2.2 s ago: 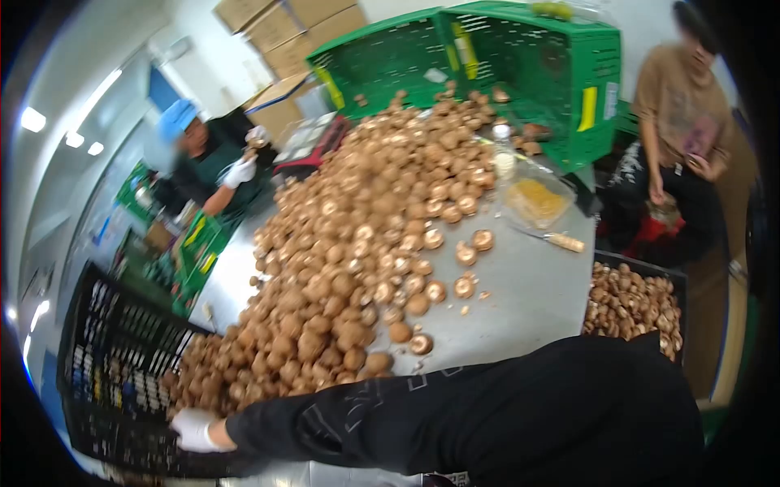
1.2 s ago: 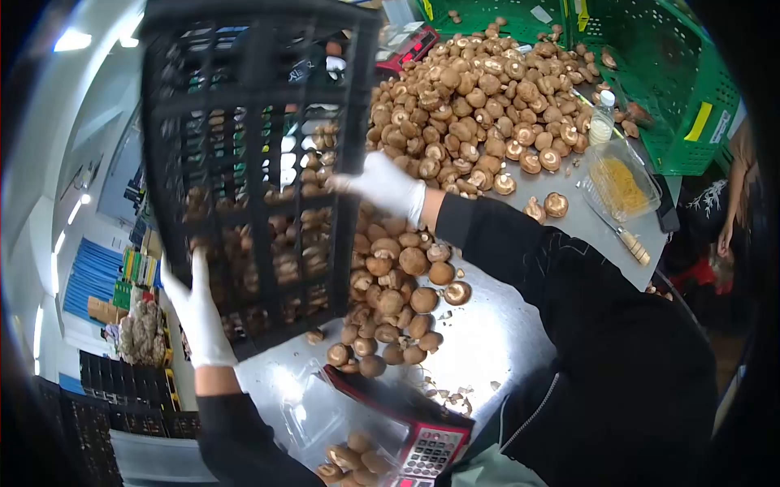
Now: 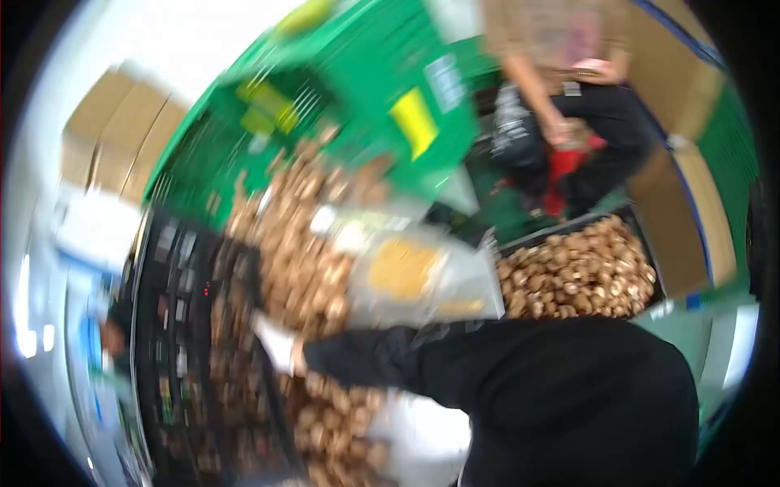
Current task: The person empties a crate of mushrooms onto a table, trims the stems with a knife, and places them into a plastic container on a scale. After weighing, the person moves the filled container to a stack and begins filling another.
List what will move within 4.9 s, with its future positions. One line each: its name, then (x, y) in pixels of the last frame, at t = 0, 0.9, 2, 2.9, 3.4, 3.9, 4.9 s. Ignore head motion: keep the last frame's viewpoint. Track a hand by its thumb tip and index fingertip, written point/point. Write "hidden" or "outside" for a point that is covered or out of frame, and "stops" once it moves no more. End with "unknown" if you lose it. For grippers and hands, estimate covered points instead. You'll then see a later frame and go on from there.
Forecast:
black plastic crate: (207, 353) (205, 473) outside hidden hidden (748, 254) (658, 271)
left hand: (162, 471)/(170, 463) outside outside unknown
right hand: (248, 320)/(243, 333) (198, 352)/(191, 362) (208, 465)/(215, 474) unknown

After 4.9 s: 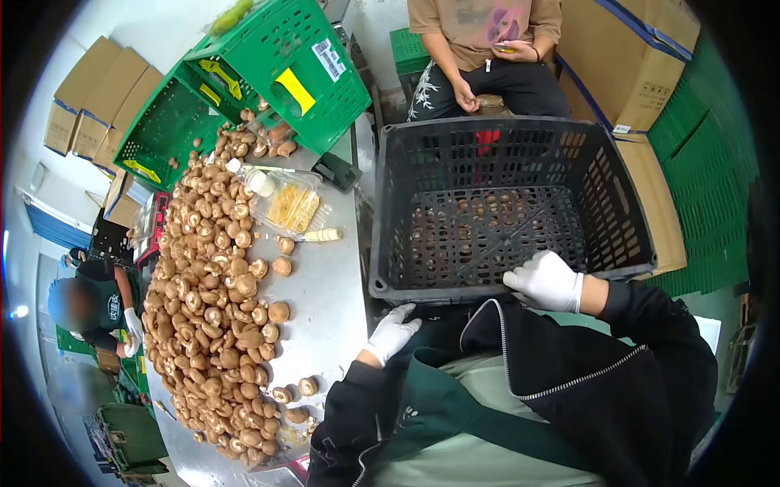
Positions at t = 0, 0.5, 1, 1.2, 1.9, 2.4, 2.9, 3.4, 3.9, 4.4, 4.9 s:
black plastic crate: (506, 209) (485, 191) (485, 191) (485, 191) (485, 191) (493, 217) (484, 225) (474, 217) (498, 196) (493, 206) (454, 224)
black smartphone: (335, 172) (325, 166) (332, 170) (322, 167) (313, 166) stops
left hand: (417, 322)/(410, 305) (386, 322)/(394, 315) (382, 315)/(390, 314) (382, 314)/(389, 314) (356, 312)/(361, 307) (382, 279)/(373, 267) (382, 303)/(378, 290) (359, 298)/(352, 289) (360, 304)/(348, 294) (362, 301)/(352, 288) (357, 293)/(336, 282)
right hand: (519, 295)/(521, 282) (339, 196)/(329, 158) (351, 195)/(340, 154) (347, 182)/(328, 145) (377, 131)/(372, 112) (624, 177)/(633, 179) (619, 167)/(627, 172) (590, 148)/(600, 144) (589, 149)/(598, 149) (590, 154)/(599, 154) (560, 132)/(572, 126)

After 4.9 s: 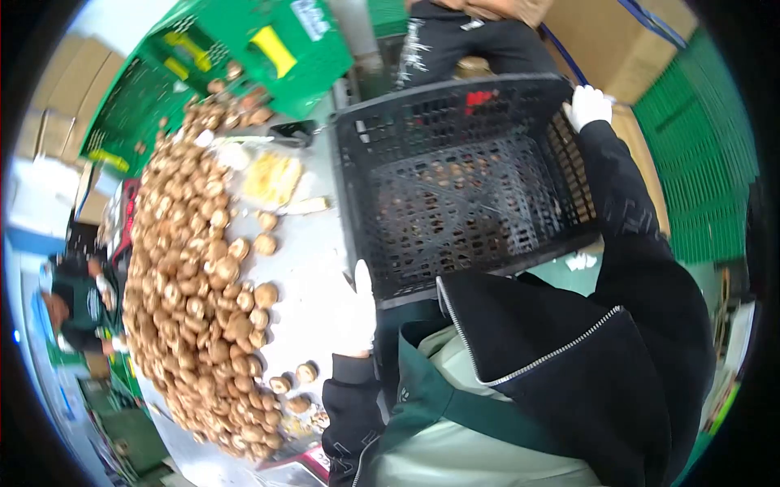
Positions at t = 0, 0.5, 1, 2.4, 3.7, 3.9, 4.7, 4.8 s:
black plastic crate: (463, 189) (329, 200) stops
brown mushroom: hidden hidden hidden hidden (256, 249) (256, 249) (267, 263) (268, 265)
left hand: (356, 269)/(330, 258) (347, 437)/(340, 407) (305, 414)/(287, 395) (266, 405)/(251, 399) (249, 332)/(222, 319) (247, 336)/(227, 333) (277, 253)/(262, 235) (270, 265)/(259, 250)
right hand: (558, 98)/(569, 93) (315, 245)/(306, 237) (201, 356)/(189, 355) (205, 369)/(184, 377) (276, 284)/(250, 275) (272, 304)/(254, 304) (219, 205)/(216, 222) (224, 213)/(219, 229)

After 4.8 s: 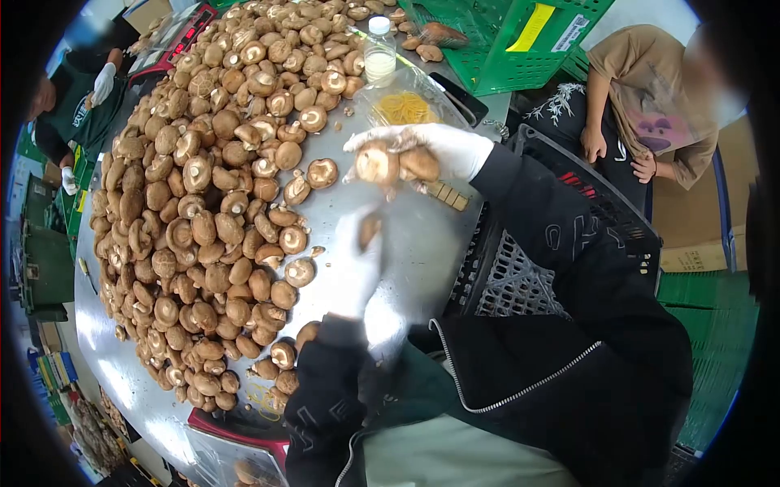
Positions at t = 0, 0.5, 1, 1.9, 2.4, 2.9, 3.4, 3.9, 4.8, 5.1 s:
pair of brown mushrooms: (396, 164) (505, 246) (576, 309) hidden hidden hidden hidden hidden hidden hidden
brown mushroom: (322, 174) (318, 176) (521, 242) hidden hidden hidden hidden hidden hidden hidden
brown mushroom: (369, 229) (323, 346) (320, 311) (330, 366) hidden hidden hidden hidden hidden hidden
brown mushroom: hidden hidden hidden hidden hidden hidden (286, 467) outside outside outside
left hand: (373, 231)/(369, 203) (314, 319)/(325, 313) (330, 300)/(330, 288) (347, 373)/(325, 360) outside outside outside outside outside outside
right hand: (389, 142)/(349, 148) (332, 173)/(319, 162) (521, 253)/(486, 224) (335, 323)/(331, 318) outside outside (288, 471)/(276, 470) outside outside outside

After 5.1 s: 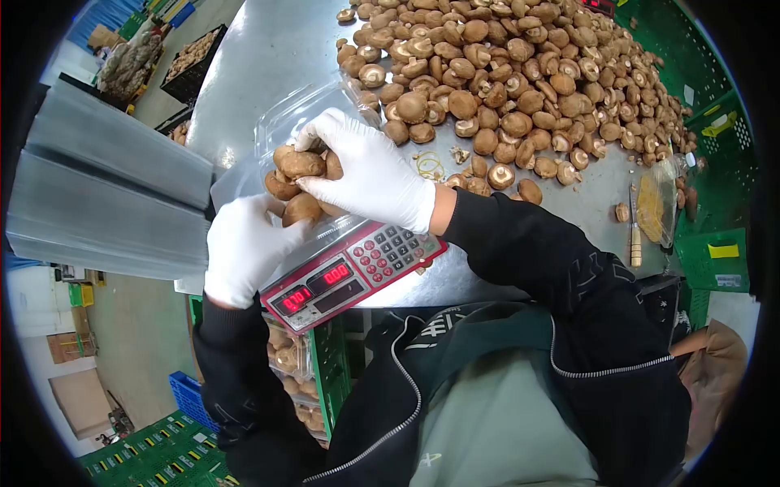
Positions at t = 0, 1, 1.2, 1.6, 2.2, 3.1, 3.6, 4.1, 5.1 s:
brown mushroom: (302, 164) (639, 353) hidden hidden hidden hidden hidden hidden hidden
brown mushroom: hidden (482, 104) (482, 104) (468, 102) (535, 209) (545, 247) (556, 248) (631, 285) hidden
left hand: (303, 222)/(278, 216) (325, 198)/(310, 145) (343, 219)/(325, 169) (319, 207)/(278, 143) (527, 233)/(522, 180) (529, 265)/(532, 240) (534, 267)/(537, 235) (593, 307)/(617, 249) (488, 262)/(499, 247)
right hand: (309, 179)/(308, 147) (648, 323)/(644, 321) (605, 236)/(605, 218) (462, 117)/(467, 95) (535, 180)/(514, 208) (545, 255)/(544, 238) (563, 253)/(568, 236) (616, 299)/(617, 283) (509, 98)/(477, 96)

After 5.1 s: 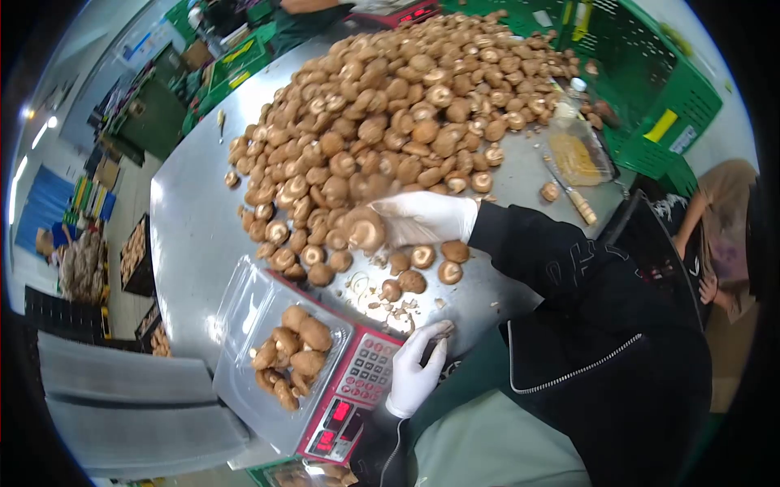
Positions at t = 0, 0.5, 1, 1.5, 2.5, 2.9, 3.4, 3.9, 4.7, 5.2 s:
brown mushroom: (362, 229) (404, 257) (347, 303) (514, 284) hidden hidden hidden hidden hidden hidden
large brown mushroom: hidden hidden hidden hidden hidden (277, 260) (316, 220) (334, 256) (274, 364) (274, 364)
left hand: (443, 343)/(445, 326) (471, 361)/(475, 343) (433, 378)/(427, 361) (483, 329)/(476, 294) (457, 346)/(459, 331) (458, 345)/(459, 328) (456, 340)/(461, 329) (457, 361)/(464, 349) (182, 390)/(185, 374) (206, 342)/(178, 322)
right hand: (374, 206)/(350, 221) (417, 232)/(396, 246) (355, 281)/(344, 287) (519, 302)/(509, 265) (328, 278)/(316, 263) (286, 262)/(283, 254) (321, 203)/(295, 212) (337, 240)/(309, 268) (342, 313)/(320, 287) (331, 315)/(321, 300)

